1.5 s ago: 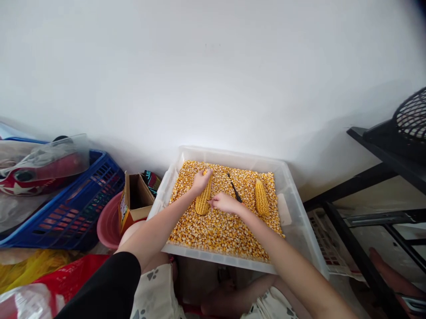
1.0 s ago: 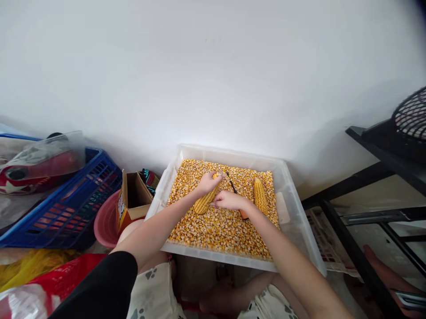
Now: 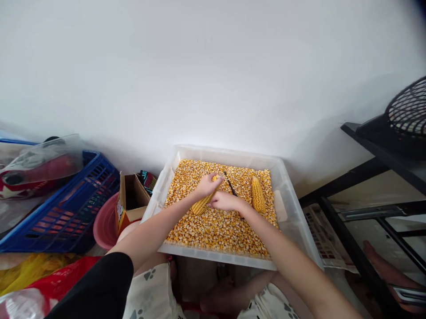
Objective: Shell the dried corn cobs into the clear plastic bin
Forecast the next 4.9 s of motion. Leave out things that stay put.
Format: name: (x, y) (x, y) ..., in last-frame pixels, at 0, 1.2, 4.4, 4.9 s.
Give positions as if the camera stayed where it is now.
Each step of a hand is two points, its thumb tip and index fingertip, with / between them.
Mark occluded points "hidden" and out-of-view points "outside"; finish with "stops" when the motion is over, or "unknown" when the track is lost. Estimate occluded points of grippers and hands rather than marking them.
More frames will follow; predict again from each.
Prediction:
dried yellow corn cob: (204, 198) (197, 189) (198, 196) (197, 198)
left hand: (222, 177)/(218, 181) (198, 160)/(201, 166) (202, 183)/(200, 180) (204, 183)/(200, 181)
right hand: (211, 206)/(213, 211) (206, 198)/(209, 206) (198, 192)/(195, 184) (200, 189)/(198, 182)

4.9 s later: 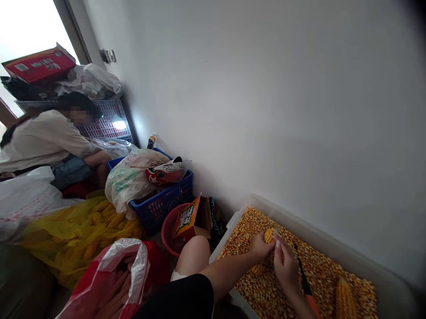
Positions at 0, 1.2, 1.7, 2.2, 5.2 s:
dried yellow corn cob: (264, 251) (262, 250) (261, 250) (261, 251) (263, 209)
small green-handled screwdriver: hidden hidden hidden (271, 276) (282, 226)
left hand: (276, 241)/(270, 235) (273, 237)/(264, 233) (273, 236)/(264, 233) (274, 237)/(264, 232) (262, 198)/(272, 211)
right hand: (276, 246)/(273, 237) (271, 249)/(271, 250) unknown

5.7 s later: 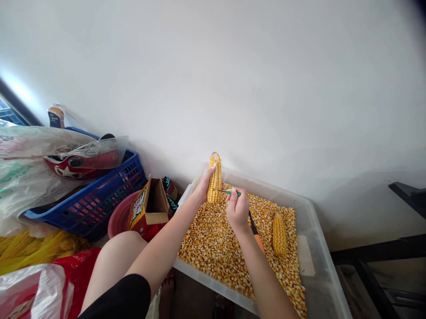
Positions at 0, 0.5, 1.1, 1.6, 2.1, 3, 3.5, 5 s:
right hand: (233, 193)/(230, 192) (232, 195)/(230, 193) (231, 195)/(228, 194) (230, 195)/(226, 194) (234, 191)/(231, 193) (241, 188)/(235, 192) (234, 192)/(230, 194) (233, 191)/(229, 192)

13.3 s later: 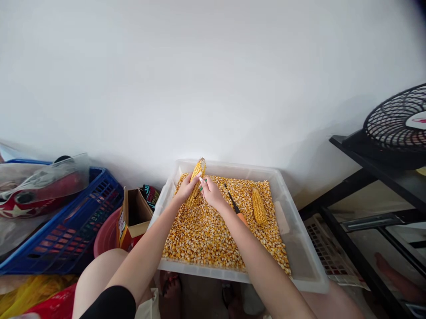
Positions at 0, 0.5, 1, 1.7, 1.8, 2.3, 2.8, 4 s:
left hand: (200, 175)/(203, 176) (195, 172)/(201, 176) (190, 170)/(198, 172) (195, 175)/(201, 177) (198, 177)/(202, 177) (197, 175)/(202, 177) (195, 173)/(199, 174) (194, 172)/(199, 175)
right hand: (201, 180)/(201, 186) (209, 176)/(206, 183) (202, 181)/(200, 183) (202, 180)/(201, 185) (202, 180)/(200, 185) (206, 176)/(204, 184) (205, 176)/(203, 184) (201, 180)/(200, 186)

